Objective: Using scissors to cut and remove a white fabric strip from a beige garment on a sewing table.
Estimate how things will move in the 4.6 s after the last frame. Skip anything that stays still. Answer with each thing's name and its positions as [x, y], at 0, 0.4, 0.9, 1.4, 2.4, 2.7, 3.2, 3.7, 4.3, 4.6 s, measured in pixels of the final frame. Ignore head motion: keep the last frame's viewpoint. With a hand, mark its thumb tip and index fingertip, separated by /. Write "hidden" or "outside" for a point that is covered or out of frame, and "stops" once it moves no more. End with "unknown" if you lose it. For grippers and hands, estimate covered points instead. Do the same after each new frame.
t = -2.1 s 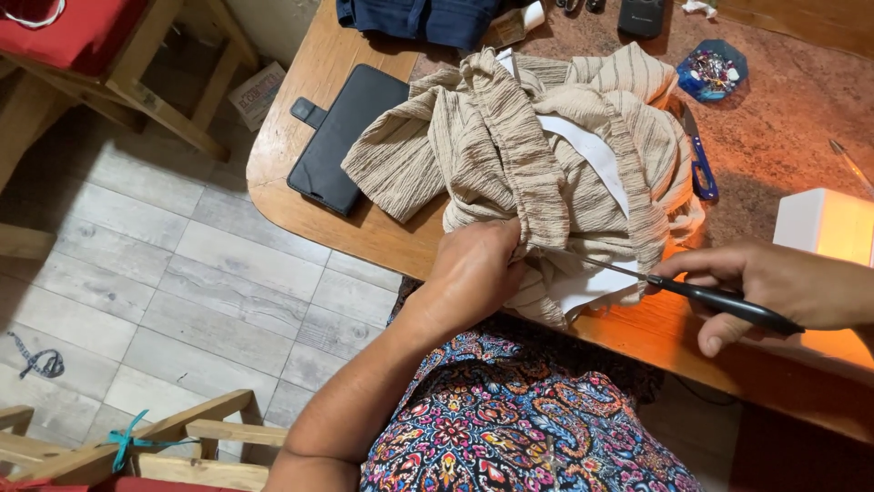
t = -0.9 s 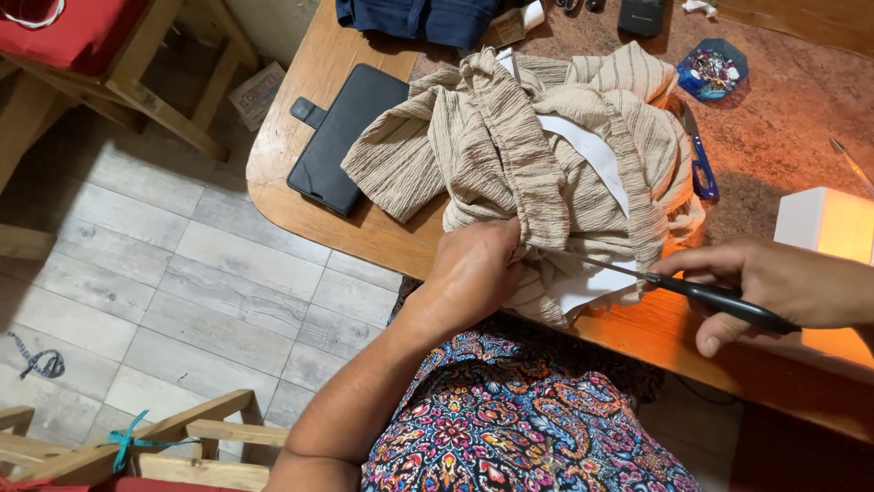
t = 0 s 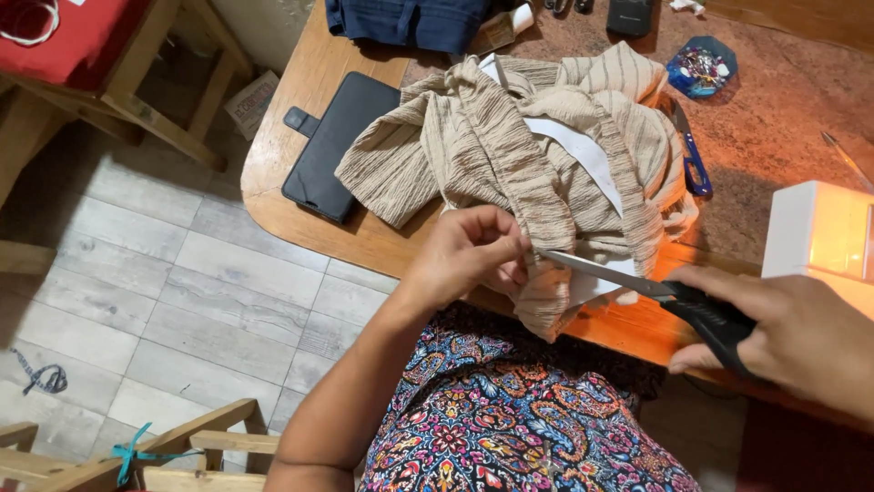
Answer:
beige striped garment with white elastic: [526, 171] [540, 170] stops
large black-handled scissors: [666, 294] [701, 359] [736, 358] [747, 345] [744, 341] [743, 342] [743, 340] [742, 341] [742, 340] [751, 357]
left hand: [530, 242]/[525, 249] [590, 290]/[580, 290] [601, 299]/[592, 299] [593, 305]/[583, 307] [584, 307]/[573, 308] [586, 308]/[573, 309] [588, 311]/[577, 311] [587, 313]/[576, 314] [587, 305]/[578, 310] [596, 302]/[589, 309]
right hand: [683, 375]/[676, 277] [686, 438]/[712, 337] [749, 448]/[735, 337] [775, 433]/[748, 323] [784, 425]/[750, 310] [787, 424]/[749, 308] [790, 425]/[749, 309] [804, 430]/[746, 318] [788, 431]/[748, 318] [758, 448]/[761, 334]

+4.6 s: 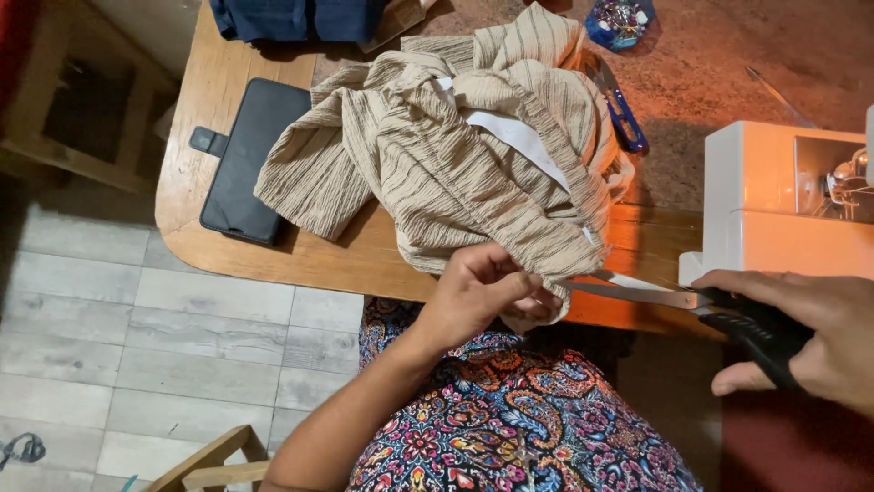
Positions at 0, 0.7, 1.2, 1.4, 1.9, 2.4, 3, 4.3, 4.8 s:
large black-handled scissors: [699, 303] [648, 311] [631, 313] [630, 314] [635, 319] [636, 320] [624, 316] [618, 311] [620, 319]
left hand: [537, 280]/[531, 287] [562, 284]/[561, 293] [561, 281]/[569, 285] [561, 282]/[569, 286] [530, 260]/[530, 291] [519, 237]/[523, 258] [523, 239]/[518, 255] [536, 251]/[538, 269] [536, 256]/[537, 272]
right hand: [716, 392]/[705, 279] [629, 387]/[648, 287] [607, 389]/[625, 298] [608, 390]/[623, 297] [613, 392]/[629, 309] [612, 390]/[633, 301] [597, 379]/[628, 298] [592, 381]/[616, 295] [595, 393]/[614, 304]

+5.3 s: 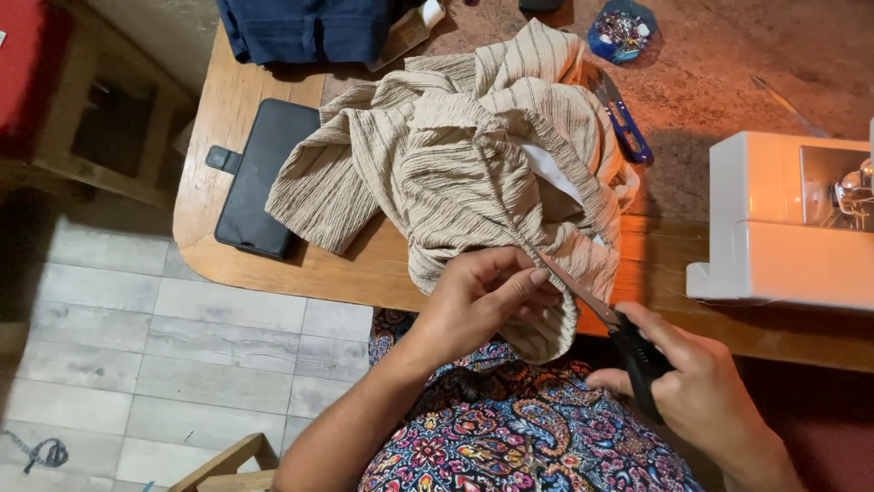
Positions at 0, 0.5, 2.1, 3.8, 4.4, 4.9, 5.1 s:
beige striped garment with white elastic: [475, 175] [483, 210] [590, 130] hidden [446, 248] [450, 234] [444, 171]
large black-handled scissors: [616, 323] [621, 329] hidden outside [416, 161] [363, 133] [450, 110]
left hand: [544, 274]/[548, 292] [493, 178]/[457, 227] outside unknown
right hand: [595, 395]/[617, 308] [598, 393]/[613, 316] outside outside [469, 216]/[419, 163] [413, 185]/[360, 130] unknown

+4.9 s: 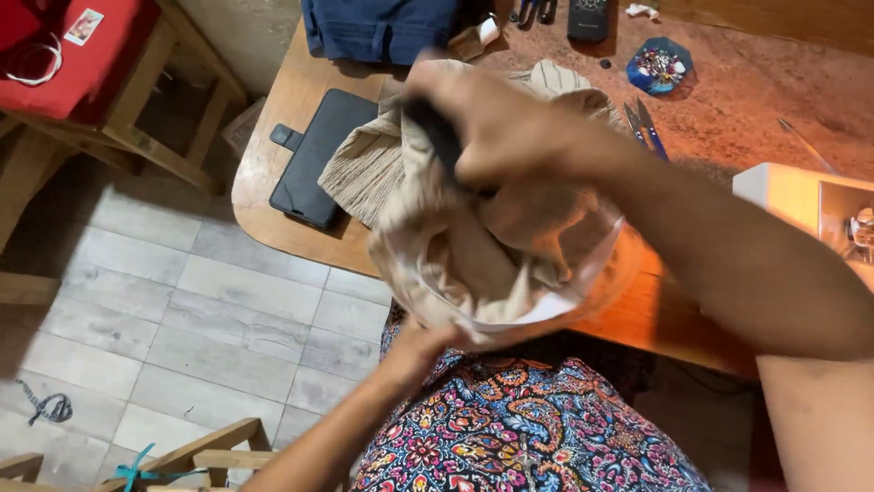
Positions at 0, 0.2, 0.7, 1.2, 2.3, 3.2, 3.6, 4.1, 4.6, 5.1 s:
beige striped garment with white elastic: [485, 225] [489, 165] [516, 157] [500, 157] [521, 149] [501, 151] [490, 153] [502, 146] stops
large black-handled scissors: [426, 120] [504, 110] [702, 83] [549, 263] [718, 220] [719, 145] [574, 98] [706, 135] [685, 289] [689, 274]
left hand: [469, 336]/[467, 307] [345, 225]/[363, 215] [404, 154]/[411, 139] [459, 216]/[452, 191] [433, 59]/[423, 47] [422, 130]/[411, 116] [402, 57]/[407, 70] [472, 177]/[471, 214] [541, 193]/[529, 202] [550, 193]/[550, 199]

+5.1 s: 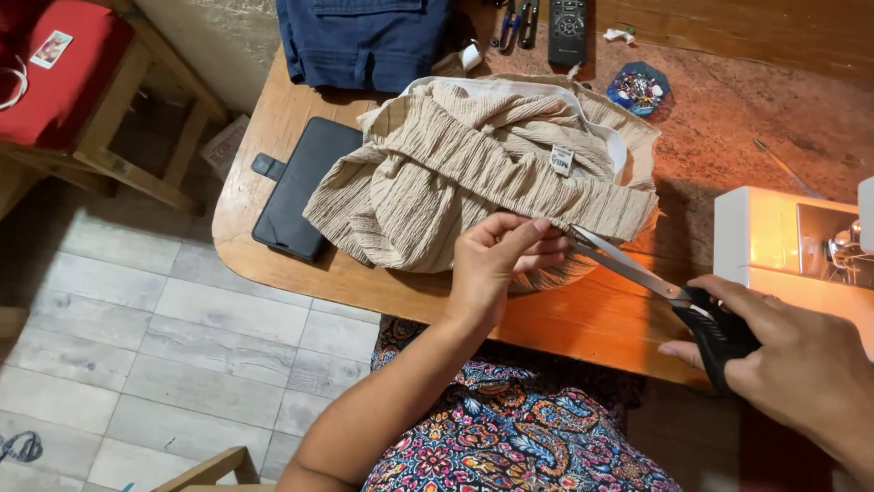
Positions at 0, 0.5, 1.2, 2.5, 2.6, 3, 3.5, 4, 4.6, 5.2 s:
large black-handled scissors: [683, 298] [674, 282] [658, 268] [654, 296] [653, 299] [649, 298] [630, 283] [624, 282] [623, 283] [625, 290]
left hand: [545, 224]/[545, 229] [539, 231]/[530, 236] [543, 245]/[541, 245] [504, 227]/[494, 243] [514, 233]/[499, 241] [519, 238]/[493, 243] [517, 239]/[499, 242] [518, 243]/[506, 242] [525, 255]/[512, 252] [511, 233]/[499, 238]
right hand: [674, 353]/[698, 281] [661, 329]/[689, 263] [651, 324]/[662, 247] [659, 352]/[671, 277] [655, 352]/[672, 280] [643, 350]/[664, 280] [617, 332]/[645, 262] [616, 329]/[641, 261] [611, 335]/[638, 259] [617, 350]/[643, 277]

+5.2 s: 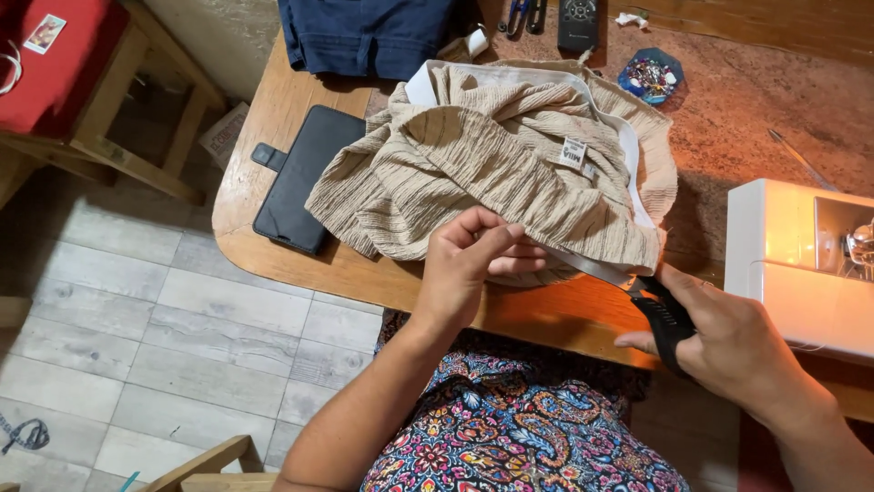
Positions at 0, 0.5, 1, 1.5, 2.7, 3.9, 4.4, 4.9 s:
large black-handled scissors: [635, 287] [623, 281] [619, 281] [632, 288] [612, 274] [616, 277] [615, 281] [626, 293]
left hand: [520, 229]/[507, 234] [525, 234]/[517, 242] [532, 245]/[526, 246] [519, 219]/[510, 233] [519, 228]/[508, 236] [529, 236]/[525, 243] [533, 236]/[523, 244] [519, 219]/[507, 226]
right hand: [625, 348]/[653, 273] [615, 337]/[634, 257] [608, 343]/[628, 271] [622, 353]/[635, 270] [596, 342]/[646, 252] [599, 350]/[636, 260] [598, 349]/[635, 270] [612, 358]/[650, 280]

